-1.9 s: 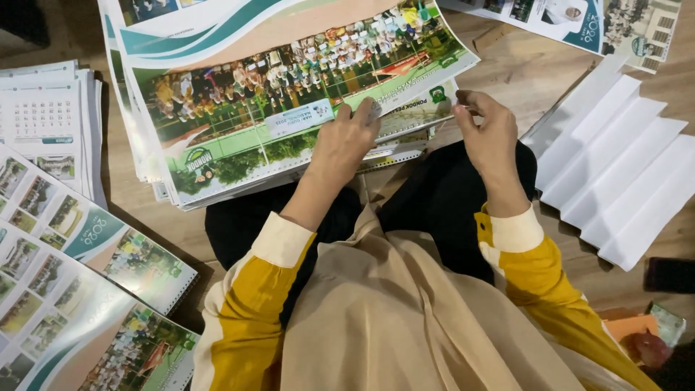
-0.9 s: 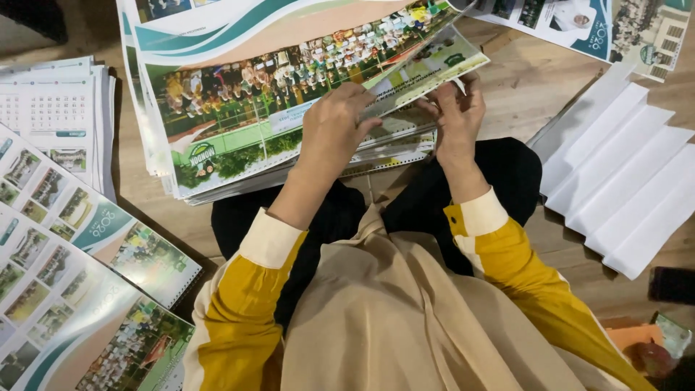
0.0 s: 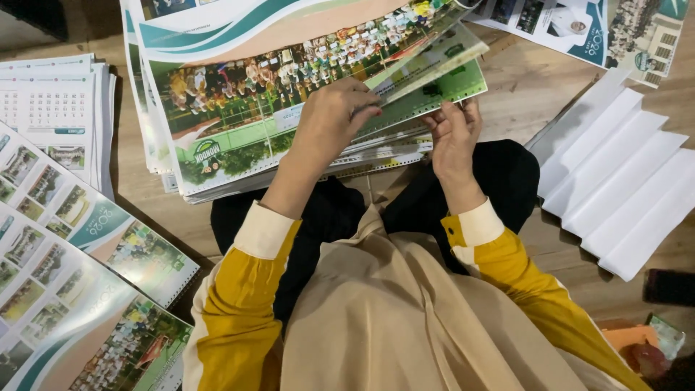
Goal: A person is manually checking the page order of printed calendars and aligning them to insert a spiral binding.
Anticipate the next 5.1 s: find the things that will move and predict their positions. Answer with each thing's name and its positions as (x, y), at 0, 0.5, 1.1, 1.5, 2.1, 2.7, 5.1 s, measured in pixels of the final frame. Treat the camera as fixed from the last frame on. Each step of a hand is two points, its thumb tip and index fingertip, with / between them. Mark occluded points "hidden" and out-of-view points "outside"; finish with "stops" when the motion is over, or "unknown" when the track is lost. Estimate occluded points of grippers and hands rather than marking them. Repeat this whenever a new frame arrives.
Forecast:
printed wall calendar with green photo cover: (291, 78) (262, 77) (297, 78) (292, 67) (296, 74) (215, 39) (319, 100)
left hand: (380, 110)/(381, 102) (340, 49)/(340, 45) (396, 128)/(392, 110) (221, 6)/outside (390, 133)/(397, 112) outside (205, 127)/(177, 110)
right hand: (446, 106)/(454, 89) (443, 116)/(448, 101) (441, 112)/(447, 105) (436, 114)/(440, 130) (431, 111)/(439, 91) (479, 122)/(489, 103) (450, 37)/(462, 27)

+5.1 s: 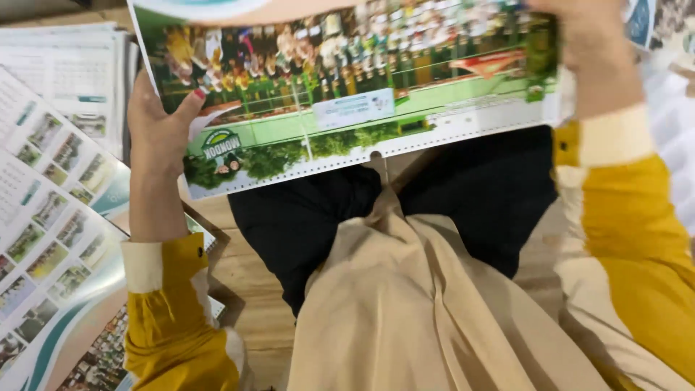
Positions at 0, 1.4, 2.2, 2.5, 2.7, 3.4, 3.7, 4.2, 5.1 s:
printed wall calendar with green photo cover: (347, 65) (352, 21) (343, 47) (343, 47) (343, 47) (343, 47) (343, 47) (348, 52) (340, 44)
white spiral binding wire: hidden (638, 78) (443, 157) (451, 150) (447, 142) (460, 133) (456, 130) stops
left hand: (198, 89)/(161, 60) (269, 99)/(266, 84) (423, 161)/(424, 153) (423, 154)/(422, 142) (421, 148)/(417, 142) (416, 137)/(415, 149) (412, 137)/(413, 150) (418, 141)/(419, 153) (419, 133)/(416, 150)
right hand: outside (633, 75)/(638, 72) (507, 130)/(498, 128) (514, 148)/(530, 142) (500, 136)/(477, 139) (505, 121)/(497, 135) (501, 115)/(493, 131) stops

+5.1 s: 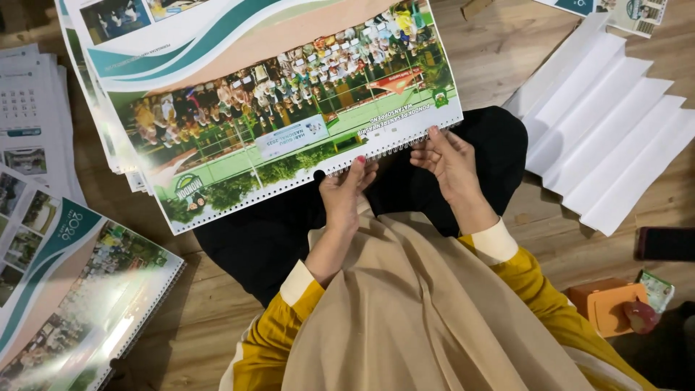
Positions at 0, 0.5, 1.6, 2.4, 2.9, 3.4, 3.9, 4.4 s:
printed wall calendar with green photo cover: (266, 92) (269, 93) (272, 93) (266, 91) (275, 95) (270, 98) (251, 100) (250, 105)
white spiral binding wire: (393, 150) (393, 150) (396, 145) (390, 148) (399, 148) (395, 133) (397, 138) (401, 144)
left hand: (362, 156)/(364, 171) (361, 159)/(358, 163) (348, 158)/(342, 177) (341, 159)/(343, 174) (234, 210)/(232, 209) (215, 214)/(220, 213) (184, 237)/(179, 221) (180, 215)/(192, 214)
right hand: (433, 127)/(431, 140) (430, 127)/(434, 131) (426, 130)/(426, 133) (450, 116)/(439, 128) (447, 115)/(448, 125) (424, 113)/(429, 119) (446, 114)/(450, 117) (433, 117)/(437, 125)

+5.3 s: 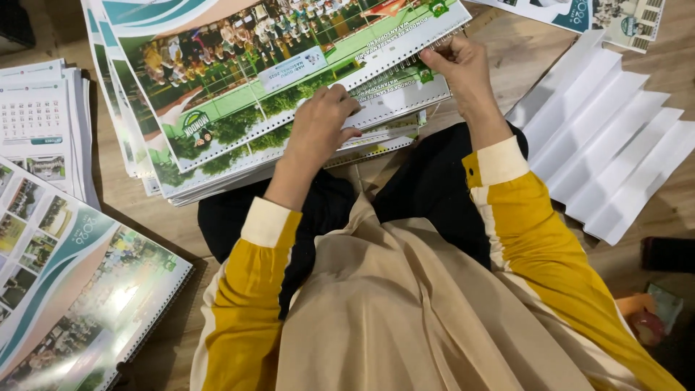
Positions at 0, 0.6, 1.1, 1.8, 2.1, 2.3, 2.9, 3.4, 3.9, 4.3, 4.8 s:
printed wall calendar with green photo cover: (271, 49) (271, 48) (276, 49) (275, 51) (273, 51) (273, 51) (225, 51) (247, 49) (270, 48) (264, 47) (257, 47)
printed wall calendar with green photo cover: (277, 136) (272, 135) (270, 146) (280, 138) (278, 139) (280, 134) (261, 127) (261, 131) (277, 132) (273, 132) (261, 134)
white spiral binding wire: (404, 60) (404, 59) (410, 56) (414, 50) (417, 49) (414, 44) hidden hidden (412, 47) (412, 37) (411, 38)
left hand: (358, 135)/(352, 109) (340, 102)/(346, 108) (362, 127)/(349, 107) (356, 120)/(353, 93) (386, 106)/(374, 79) (369, 80)/(383, 55) (324, 49)/(361, 15) (342, 64)/(363, 43) (374, 105)/(374, 95) (388, 116)/(384, 80) (363, 72)/(367, 72)
right hand: (420, 54)/(428, 56) (462, 37)/(454, 38) (435, 79)/(447, 59) (437, 83)/(446, 63) (435, 75)/(444, 64) (436, 66)/(447, 55) (436, 88)/(433, 72) (475, 60)/(484, 36) (456, 107)/(457, 90) (438, 85)/(455, 70) (437, 93)/(446, 83)

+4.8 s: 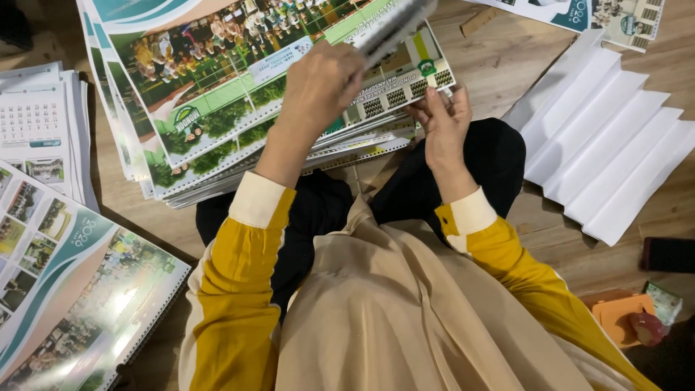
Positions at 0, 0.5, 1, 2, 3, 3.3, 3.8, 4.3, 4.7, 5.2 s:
printed wall calendar with green photo cover: (250, 46) (223, 45) (248, 43) (246, 37) (215, 38) (258, 60) (263, 59) (270, 49) (281, 57) (283, 57)
printed wall calendar with green photo cover: (255, 133) (240, 131) (259, 133) (259, 130) (236, 122) (276, 153) (284, 156) (135, 106) stops
white spiral binding wire: (402, 35) (401, 37) (400, 38) (395, 31) (376, 76) (370, 89) (374, 94) (375, 83) (396, 103) (399, 91)
left hand: (355, 69)/(359, 69) (312, 42)/(335, 18) (382, 114)/(381, 76) (378, 92)/(379, 66) (342, 46)/(354, 39) (373, 137)/(369, 129) (374, 142)/(372, 132) (351, 142)/(343, 119) (260, 154)/(289, 157) (223, 187)/(225, 188)
right hand: (429, 90)/(438, 79) (422, 96)/(426, 81) (420, 87)/(431, 67) (417, 81)/(420, 66) (410, 91)/(413, 102) (411, 87)/(408, 88) (457, 86)/(448, 78) (443, 39)/(441, 43) (462, 68)/(467, 73) (543, 75)/(531, 81)

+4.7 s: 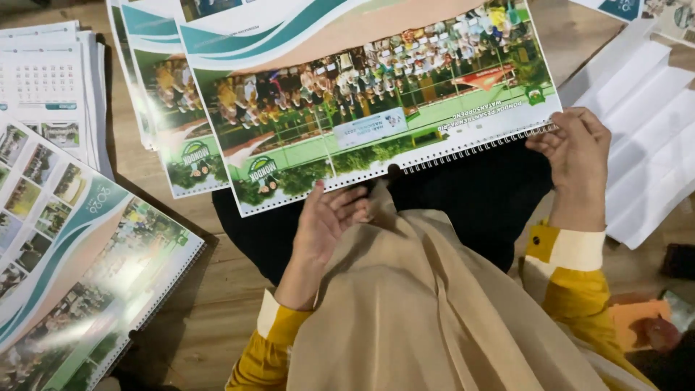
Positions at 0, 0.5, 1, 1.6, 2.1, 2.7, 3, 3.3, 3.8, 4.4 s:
printed wall calendar with green photo cover: (364, 87) (356, 74) (375, 78) (375, 78) (375, 78) (381, 80) (382, 79) (384, 78) (383, 79) (354, 88)
white spiral binding wire: (478, 149) (482, 135) (478, 132) (478, 132) (478, 132) (479, 127) (479, 127) (481, 127) (485, 125) (458, 128)
white spiral binding wire: hidden hidden hidden (384, 191) (355, 180) (335, 174) (336, 175) (339, 174) (338, 176) (323, 189)
left hand: (319, 183)/(345, 183) (269, 205)/(270, 204) (298, 223)/(299, 208) (354, 202)/(357, 189) (302, 203)/(288, 189) (284, 190)/(282, 190) (284, 189)/(284, 189) (285, 186)/(285, 189) (288, 186)/(284, 189) (294, 194)/(297, 206)
right hand: (554, 116)/(560, 124) (627, 122)/(609, 125) (658, 195)/(679, 187) (406, 175)/(392, 172) (403, 173)/(403, 162) (382, 158)/(388, 159) (383, 161)/(389, 160) (382, 159)/(388, 161) (383, 155)/(397, 160) (402, 152)/(398, 162)

